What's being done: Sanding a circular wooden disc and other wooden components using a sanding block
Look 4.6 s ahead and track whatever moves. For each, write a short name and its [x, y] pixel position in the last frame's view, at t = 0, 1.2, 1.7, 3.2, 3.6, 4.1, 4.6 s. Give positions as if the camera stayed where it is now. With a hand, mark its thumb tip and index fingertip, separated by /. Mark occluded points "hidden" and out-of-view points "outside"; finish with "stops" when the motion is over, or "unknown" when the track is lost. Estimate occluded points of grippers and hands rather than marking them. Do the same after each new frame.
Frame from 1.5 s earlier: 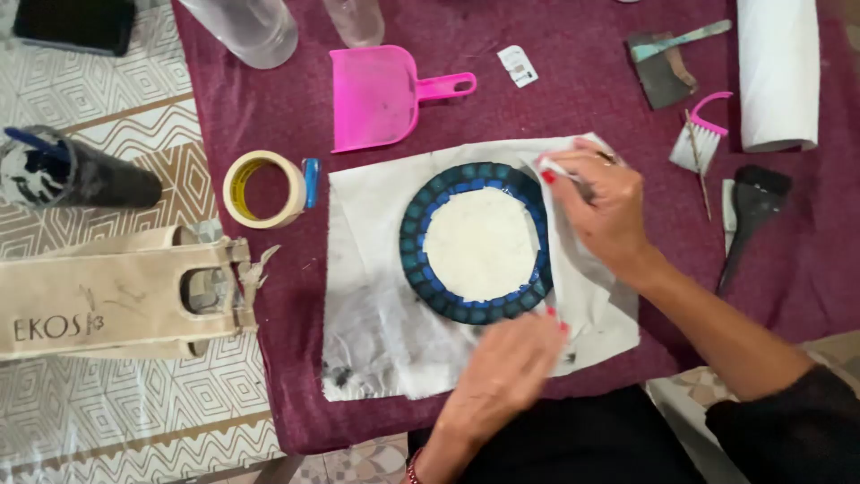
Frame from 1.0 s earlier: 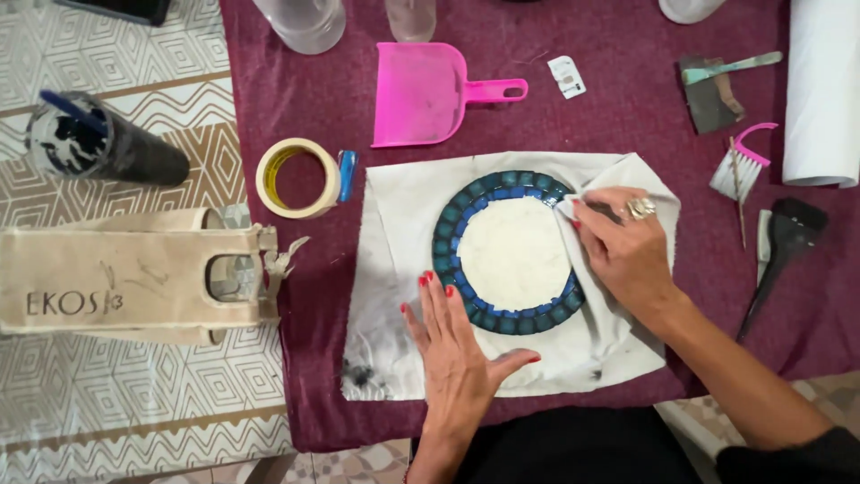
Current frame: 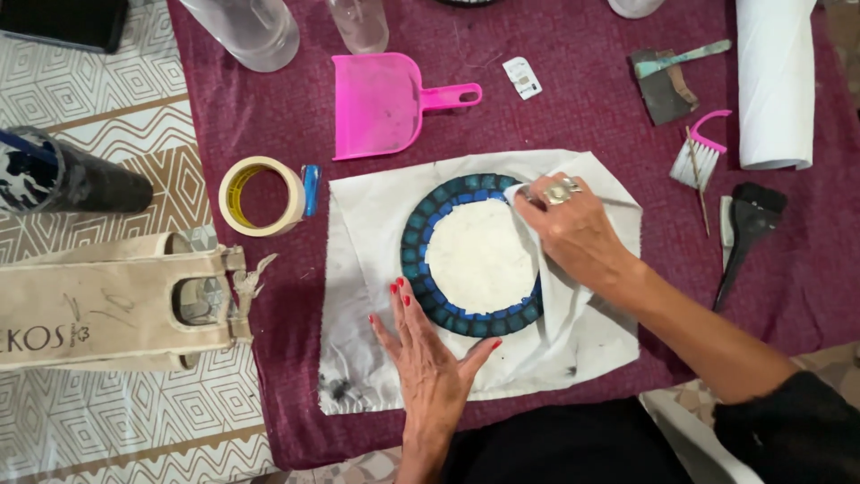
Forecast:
stained white cloth: [480, 282] [478, 281] [476, 281] [477, 284] [490, 282] [503, 282] [503, 282]
left hand: [501, 339]/[410, 296] [499, 337]/[407, 297] [499, 337]/[407, 297] [497, 335]/[405, 294] [500, 335]/[405, 289] [463, 313]/[371, 263] [446, 274]/[381, 239]
right hand: [539, 197]/[522, 196] [536, 213]/[522, 209] [535, 199]/[497, 195] [589, 239]/[558, 223] [669, 199]/[657, 171] [641, 304]/[601, 288] [572, 268]/[584, 214]

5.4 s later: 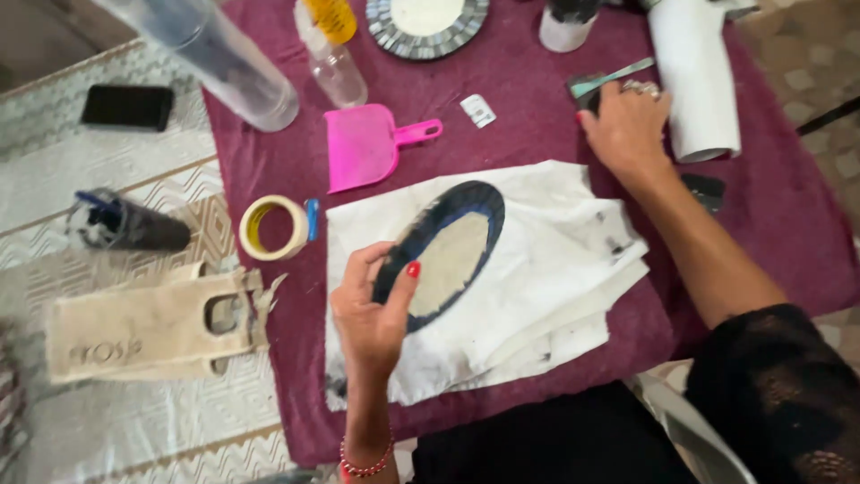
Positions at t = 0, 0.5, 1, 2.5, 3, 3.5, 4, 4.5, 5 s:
round wooden disc with blue mosaic rim: [439, 255] [450, 259] [456, 262] [449, 246] [433, 274] [446, 260] stops
dark sanding block: [591, 97] [579, 126] [494, 227] [478, 217] [481, 235] [482, 226] [481, 232] [483, 225] [486, 220]
left hand: [412, 268]/[395, 252] [435, 288]/[430, 266] [443, 299]/[451, 286] [453, 271]/[421, 229] [447, 297]/[443, 275] [444, 271]/[454, 263] [435, 291]/[446, 248] [442, 277]/[446, 252] [448, 276]/[448, 256]
right hand: [580, 112]/[609, 99] [583, 135]/[585, 123] [507, 273]/[476, 266] [497, 228]/[462, 220] [497, 245]/[473, 231] [512, 241]/[477, 234] [489, 292]/[467, 271] [504, 262]/[468, 248] [510, 231]/[480, 221]

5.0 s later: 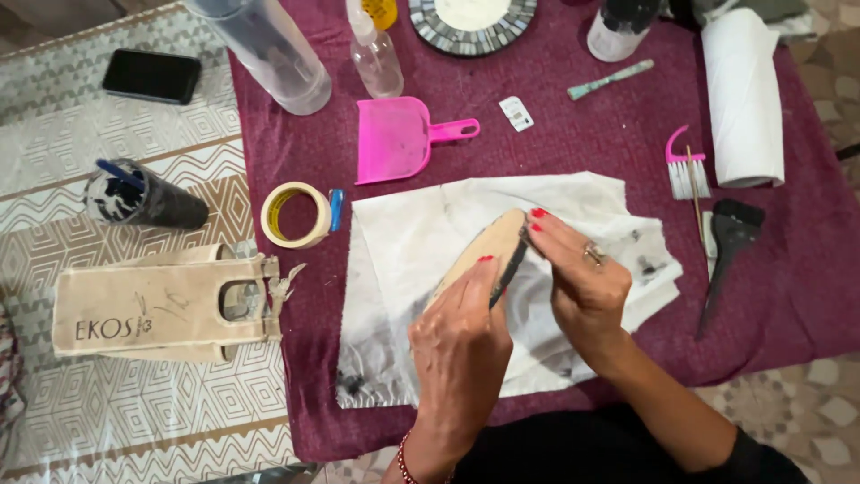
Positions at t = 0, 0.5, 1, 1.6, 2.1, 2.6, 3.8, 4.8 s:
dark sanding block: [533, 231] [529, 240] [532, 244] [536, 238] [528, 238] [529, 243] [533, 253] [531, 250]
left hand: [490, 286]/[493, 265] [485, 291]/[492, 261] [474, 313]/[490, 261] [490, 287]/[492, 262] [483, 291]/[491, 264] [471, 306]/[488, 265] [470, 323]/[491, 270] [477, 299]/[487, 275]
right hand: [559, 245]/[530, 232] [562, 291]/[515, 269] [551, 307]/[510, 281] [557, 284]/[517, 262] [569, 250]/[530, 234] [546, 312]/[512, 279] [535, 331]/[509, 301] [548, 312]/[512, 289]

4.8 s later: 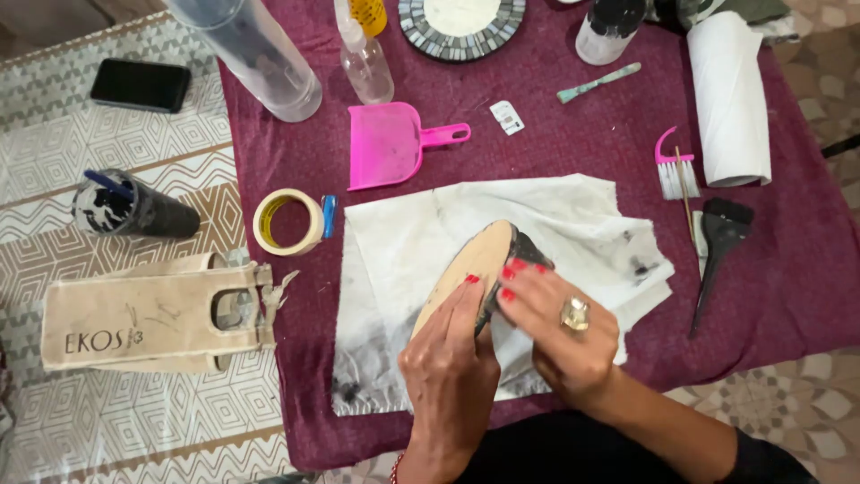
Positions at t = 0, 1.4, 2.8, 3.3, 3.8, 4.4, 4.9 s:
round wooden disc with blue mosaic rim: [466, 280] [461, 267] [489, 280] [490, 276] [496, 271] stops
dark sanding block: [524, 258] [537, 225] [530, 241] [531, 244] [534, 253] [534, 268] [543, 249]
left hand: [471, 307]/[480, 284] [465, 296]/[433, 280] [478, 308]/[490, 287] [483, 305]/[461, 258] [476, 320]/[453, 251] [470, 338]/[446, 250] [493, 302]/[451, 248]
right hand: [541, 320]/[505, 297] [547, 230]/[557, 189] [548, 259]/[529, 249] [549, 316]/[514, 285] [537, 300]/[516, 289] [520, 324]/[506, 314] [566, 283]/[534, 267]

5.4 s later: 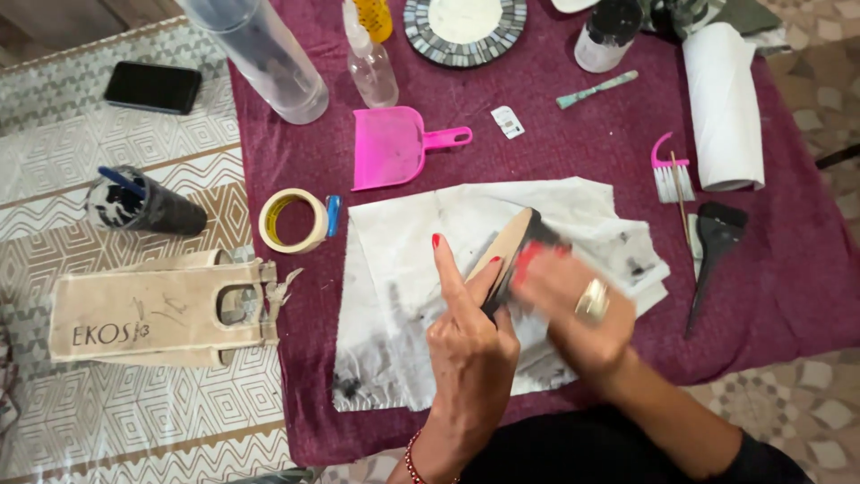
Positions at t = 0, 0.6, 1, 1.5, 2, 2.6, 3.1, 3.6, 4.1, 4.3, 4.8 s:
round wooden disc with blue mosaic rim: [500, 263] [502, 262] [502, 269] [497, 268] [475, 267] [478, 272] [486, 278] [491, 272] stops
dark sanding block: [536, 242] [542, 247] [536, 240] [535, 250] [532, 236] [528, 218] [535, 217] [531, 257] [543, 231] [544, 228] [539, 268]
left hand: [487, 309]/[441, 249] [503, 293]/[442, 249] [491, 308]/[444, 251] [489, 298]/[435, 254] [468, 296]/[404, 257] [478, 311]/[425, 259] [469, 315]/[473, 300] [480, 308]/[483, 285] stops
right hand: [540, 291]/[516, 282] [534, 299]/[514, 290] [579, 258]/[538, 244] [528, 305]/[514, 292] [727, 306]/[728, 295] [536, 239]/[530, 226] [563, 246]/[540, 232] [516, 318]/[505, 304] [551, 291]/[532, 265] [542, 260]/[531, 253] [521, 324]/[504, 314]

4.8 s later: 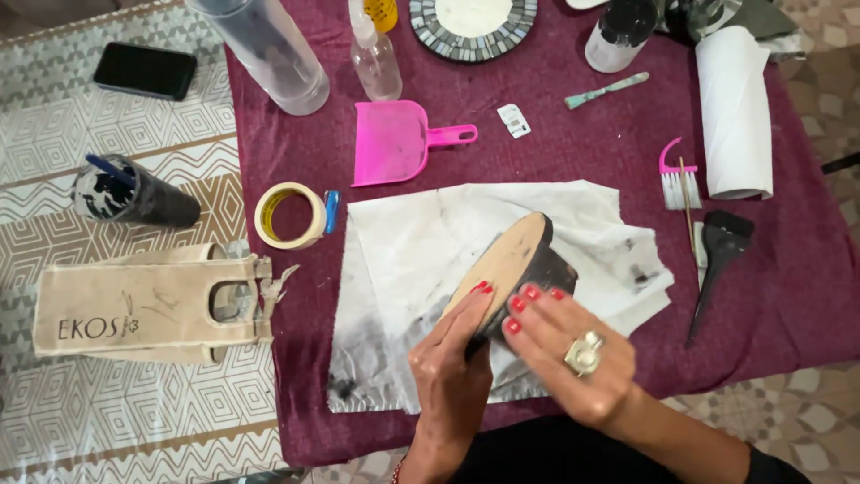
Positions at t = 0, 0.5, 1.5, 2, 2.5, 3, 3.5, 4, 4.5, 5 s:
round wooden disc with blue mosaic rim: [494, 282] [495, 283] [495, 271] [499, 276] stops
dark sanding block: [544, 280] [574, 226] [512, 309] [548, 270] [569, 246] [560, 261] [536, 292] [559, 243] [550, 262] [552, 269]
left hand: [480, 319]/[489, 298] [473, 320]/[485, 300] [481, 318]/[484, 298] [472, 323]/[499, 290] [481, 318]/[501, 281] [476, 330]/[504, 280] [507, 305]/[507, 277] [487, 307]/[507, 279] [479, 313]/[505, 277] [474, 320]/[502, 280]
right hand: [526, 338]/[508, 327] [598, 247]/[590, 200] [507, 352]/[487, 344] [537, 336]/[521, 308] [571, 274]/[553, 251] [555, 317]/[532, 303] [527, 346]/[508, 327] [584, 270]/[561, 241] [549, 316]/[524, 297] [537, 337]/[516, 311]

